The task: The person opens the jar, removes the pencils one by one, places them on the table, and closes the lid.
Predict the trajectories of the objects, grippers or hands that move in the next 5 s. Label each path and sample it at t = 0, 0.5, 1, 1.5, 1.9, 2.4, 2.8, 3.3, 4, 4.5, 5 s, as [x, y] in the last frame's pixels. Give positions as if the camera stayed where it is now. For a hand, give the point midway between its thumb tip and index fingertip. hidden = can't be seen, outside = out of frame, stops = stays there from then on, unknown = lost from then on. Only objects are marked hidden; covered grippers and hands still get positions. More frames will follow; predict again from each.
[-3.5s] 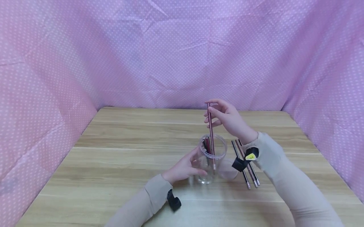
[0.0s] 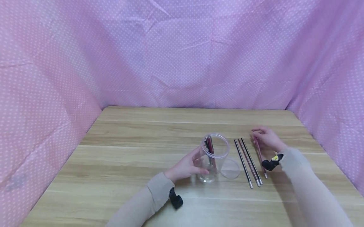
red striped pencil: [260, 154] [257, 156] [255, 158] [257, 159] [257, 159] [257, 160] [257, 162] stops
right hand: [252, 134] [250, 136] [247, 137] [245, 137] [244, 139] [244, 138] [244, 139] [247, 137] [239, 132] [228, 134] [227, 131]

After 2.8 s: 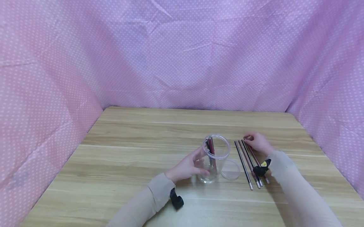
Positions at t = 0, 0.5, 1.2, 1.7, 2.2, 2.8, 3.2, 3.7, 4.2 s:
right hand: [244, 140] [247, 139] [238, 133] [228, 134] [227, 131] [216, 140] [211, 143] [211, 145] [214, 147]

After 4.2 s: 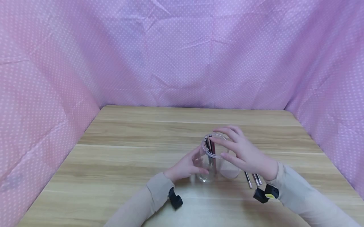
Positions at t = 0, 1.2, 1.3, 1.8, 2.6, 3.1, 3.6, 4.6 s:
red striped pencil: [213, 152] [211, 153] [211, 154] [210, 153] [217, 140] [214, 137] [214, 133] [220, 126]
right hand: [214, 147] [208, 149] [208, 150] [208, 147] [216, 114] [211, 109] [210, 102] [219, 99]

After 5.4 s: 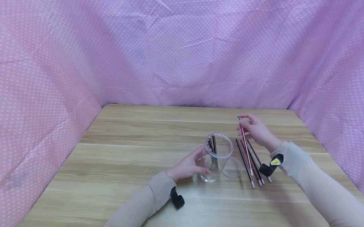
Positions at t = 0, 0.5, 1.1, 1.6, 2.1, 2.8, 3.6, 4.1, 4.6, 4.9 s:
red striped pencil: [246, 146] [256, 152] [267, 153] [267, 155] [267, 156] [266, 156] [265, 156] [265, 157] stops
right hand: [239, 119] [248, 127] [260, 129] [257, 134] [255, 135] [252, 136] [250, 137] [250, 139] [251, 139] [253, 134]

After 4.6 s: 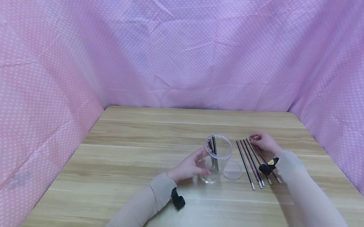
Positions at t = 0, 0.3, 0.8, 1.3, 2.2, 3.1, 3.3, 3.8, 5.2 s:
right hand: [251, 141] [254, 136] [239, 130] [228, 127] [217, 139] [213, 143] [213, 145] [216, 148] [212, 147]

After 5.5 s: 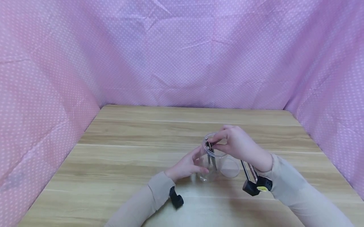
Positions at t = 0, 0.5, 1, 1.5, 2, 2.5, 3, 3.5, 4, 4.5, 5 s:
black striped pencil: [213, 154] [213, 152] [219, 141] [217, 138] [215, 135] [217, 128] [217, 127] [227, 125] [240, 142] [244, 157] [253, 158]
right hand: [210, 146] [209, 141] [214, 117] [215, 107] [213, 104] [212, 98] [213, 99] [220, 99] [230, 116] [234, 131] [244, 134]

